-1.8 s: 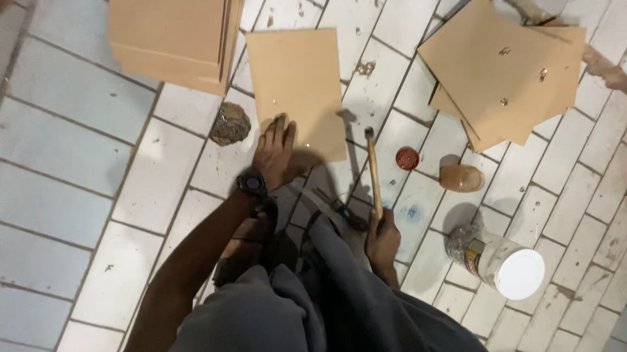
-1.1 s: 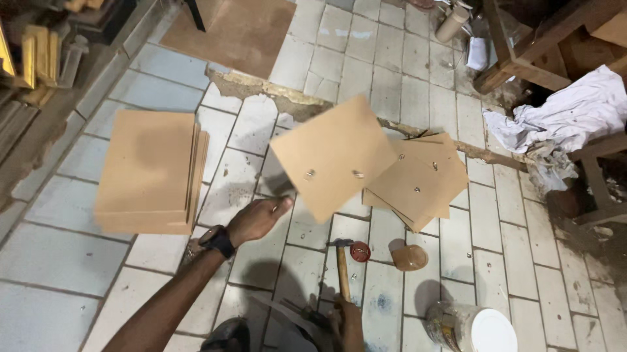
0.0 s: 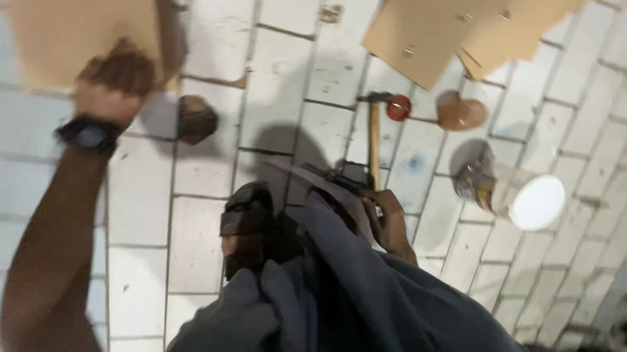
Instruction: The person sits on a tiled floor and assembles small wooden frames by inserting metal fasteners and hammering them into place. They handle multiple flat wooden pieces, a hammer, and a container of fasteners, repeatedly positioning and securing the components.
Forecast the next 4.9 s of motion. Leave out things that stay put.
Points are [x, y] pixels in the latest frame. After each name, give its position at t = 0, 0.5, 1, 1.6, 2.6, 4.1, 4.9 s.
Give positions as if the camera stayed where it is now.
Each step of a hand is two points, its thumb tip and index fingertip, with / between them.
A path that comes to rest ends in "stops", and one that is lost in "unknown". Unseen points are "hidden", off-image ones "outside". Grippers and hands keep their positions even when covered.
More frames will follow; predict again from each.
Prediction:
tan fibreboard panel: [86, 34] [253, 60] [285, 65] [271, 99] stops
clear plastic jar of fasteners: [495, 190] [495, 190] [503, 180] [342, 197] [327, 186] [305, 196] [293, 192]
white round jar lid: [538, 202] [538, 202] [521, 199] [365, 210] [423, 191] stops
handful of small metal hangers: hidden hidden hidden hidden hidden [323, 195] [344, 124]
left hand: [139, 62]/[139, 67] [270, 148]/[267, 137] [328, 193]/[339, 154] [328, 198]/[331, 177] [311, 201]/[304, 171] [293, 202]/[285, 172] [291, 197]/[276, 163]
right hand: [364, 198]/[363, 191] [452, 194]/[495, 196] [465, 208]/[546, 187] [346, 191]/[372, 171] [435, 182]/[434, 181] [353, 193]/[339, 188] [363, 176]/[368, 142]

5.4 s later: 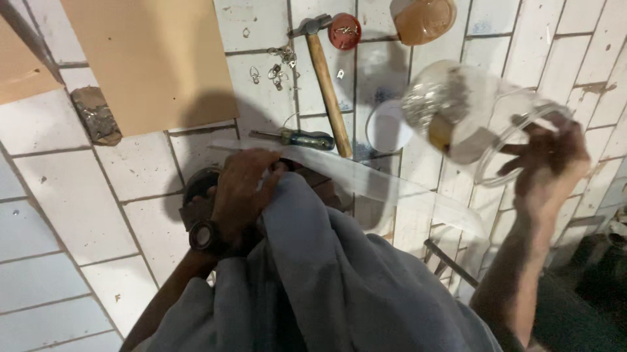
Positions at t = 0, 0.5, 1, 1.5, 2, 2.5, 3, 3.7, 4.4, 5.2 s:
clear plastic jar of fasteners: [475, 117] [487, 104] stops
white round jar lid: [390, 125] [390, 125] [391, 128] [535, 102] [525, 102] [523, 108] stops
small metal ring hanger: hidden hidden hidden hidden hidden hidden hidden [281, 71] [272, 127] [263, 132]
left hand: [285, 177]/[281, 159] [274, 175]/[278, 166] [268, 175]/[266, 161] [272, 171]/[268, 150] [278, 169]/[273, 147] [253, 154]/[254, 146] [259, 155]/[259, 144] [268, 104]/[269, 98] [242, 130]/[241, 113] [254, 141]/[250, 127]
right hand: [534, 134]/[529, 117] [491, 124]/[543, 102] [358, 155]/[383, 104] [500, 119]/[571, 87] [483, 119]/[550, 88] [331, 105]/[325, 94] [301, 80]/[301, 75] [286, 66]/[281, 61] [268, 119]/[266, 109] [267, 123]/[270, 117]

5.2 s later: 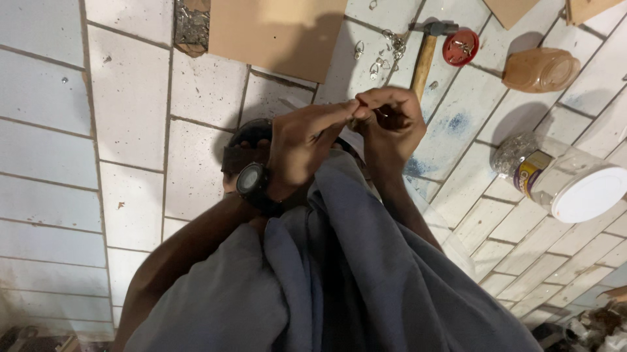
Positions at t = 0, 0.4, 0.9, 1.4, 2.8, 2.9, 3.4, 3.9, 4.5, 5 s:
tan fibreboard panel: [274, 34] [280, 21] [295, 27] [297, 30] [304, 34] [321, 22] [314, 25] [306, 27] [302, 22] [302, 23]
dark-handled screwdriver: [377, 133] [377, 133] [377, 133] [377, 133] [377, 133] [377, 133] [377, 133] [347, 121] [314, 68] [325, 75]
small metal ring hanger: [357, 113] [330, 74] [305, 77] [311, 73] hidden hidden hidden hidden hidden hidden
left hand: [347, 119]/[353, 104] [254, 28]/[218, 1] [271, 40]/[256, 29] [281, 45]/[261, 33] [292, 52]/[277, 38] [321, 55]/[318, 44] [308, 36]/[304, 29] [293, 37]/[292, 30] stops
right hand: [359, 107]/[366, 102] [339, 72]/[338, 68] [320, 69]/[318, 65] [316, 64]/[316, 63] [306, 109]/[316, 75] [315, 85]/[329, 66] [326, 46]/[311, 57] [350, 142]/[357, 119] [310, 85]/[312, 55] [319, 84]/[319, 56]

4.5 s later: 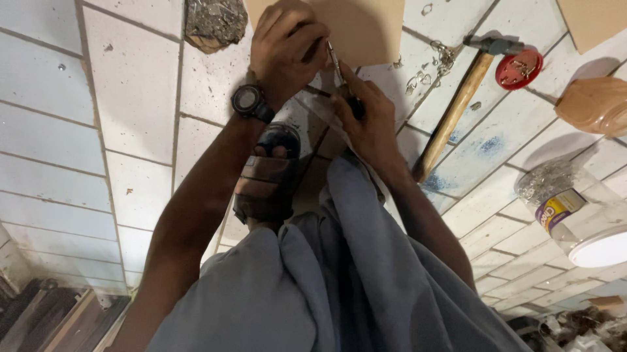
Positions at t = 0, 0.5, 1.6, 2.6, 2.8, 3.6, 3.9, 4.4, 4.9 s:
tan fibreboard panel: [338, 27] [337, 29] [338, 28] [333, 30] [328, 28] [332, 13] [329, 12] outside outside
wooden-handled hammer: [456, 110] [456, 110] [456, 110] [463, 93] [488, 88] [427, 87] [403, 65] [368, 70] [372, 67]
dark-handled screwdriver: [347, 93] [356, 91] [350, 82] [364, 132] stops
left hand: [322, 37]/[323, 30] [324, 37]/[325, 30] [329, 31]/[324, 23] [326, 41]/[321, 14] [328, 41]/outside [322, 37]/outside [308, 20]/outside [298, 13]/outside [324, 26]/outside
right hand: [338, 97]/[345, 63] [347, 91]/[351, 58] [340, 77]/[343, 39] [435, 118]/[465, 117] [459, 124]/[462, 124] [394, 108]/[395, 108] [405, 108]/[409, 101] [385, 105]/[395, 104] [387, 96]/[400, 94]

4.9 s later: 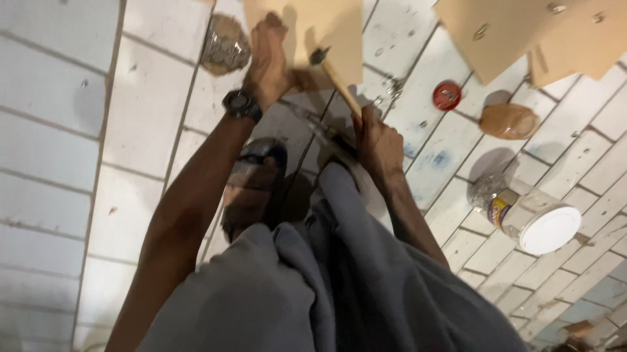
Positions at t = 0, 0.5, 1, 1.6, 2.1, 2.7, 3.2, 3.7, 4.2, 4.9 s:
tan fibreboard panel: [309, 39] [289, 57] [284, 49] [282, 63] [282, 63] [282, 63] [282, 63] [282, 63] [282, 63] [286, 57]
wooden-handled hammer: [344, 92] [429, 92] [424, 103] stops
small metal ring hanger: hidden hidden hidden [394, 103] [406, 112] hidden hidden [361, 148] [358, 152] [329, 90]
left hand: [305, 69]/[290, 15] [264, 81]/[280, 55] [270, 91]/[274, 70] [327, 134]/[330, 131] [332, 135]/[335, 124] [328, 141]/[330, 136] [338, 139]/[340, 130] [356, 149]/[357, 136] [351, 158]/[359, 142] [284, 36]/outside
right hand: [356, 121]/[366, 120] [418, 116]/[433, 106] [329, 123]/[333, 119] [390, 105]/[393, 98] [408, 113]/[409, 113] [448, 109]/[453, 96] [446, 119]/[451, 113] [367, 151]/[369, 150] [362, 149]/[367, 147] [336, 91]/[336, 90]

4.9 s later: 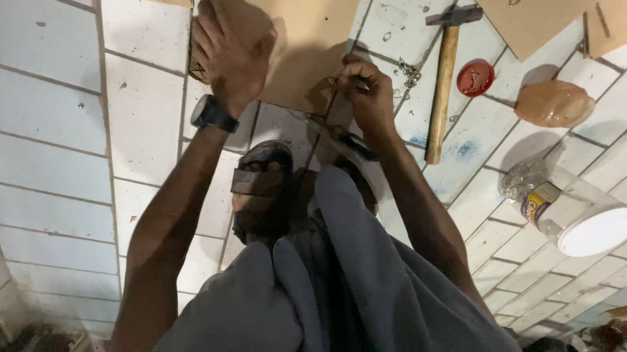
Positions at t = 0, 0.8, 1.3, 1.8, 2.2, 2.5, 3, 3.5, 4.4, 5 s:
tan fibreboard panel: [284, 47] [285, 54] [301, 88] [314, 94] [339, 82] [391, 75] [400, 49] [321, 49] [322, 61] [322, 60]
dark-handled screwdriver: [348, 140] [348, 140] [348, 140] [348, 140] hidden hidden hidden hidden [349, 116] [354, 113]
small metal ring hanger: hidden [379, 38] [368, 62] [371, 70] hidden hidden hidden hidden hidden hidden
small metal ring hanger: [334, 81] [334, 98] [335, 110] [340, 107] [348, 115] hidden hidden hidden hidden hidden
left hand: [277, 25]/outside [154, 59]/[242, 63] [255, 109]/[240, 67] [280, 127]/[266, 88] [319, 128]/[294, 85] [438, 166]/[400, 63] [421, 115]/[435, 72] [327, 78]/[325, 71] [323, 80]/[323, 71] [320, 80]/[321, 73]
right hand: [342, 81]/[342, 81] [338, 104]/[343, 105] [343, 103]/[342, 102] [342, 97]/[341, 100] [353, 105]/[351, 99] [369, 136]/[357, 122] [414, 83]/[403, 92] [344, 82]/[333, 96] [347, 121]/[345, 96] [353, 107]/[347, 89]

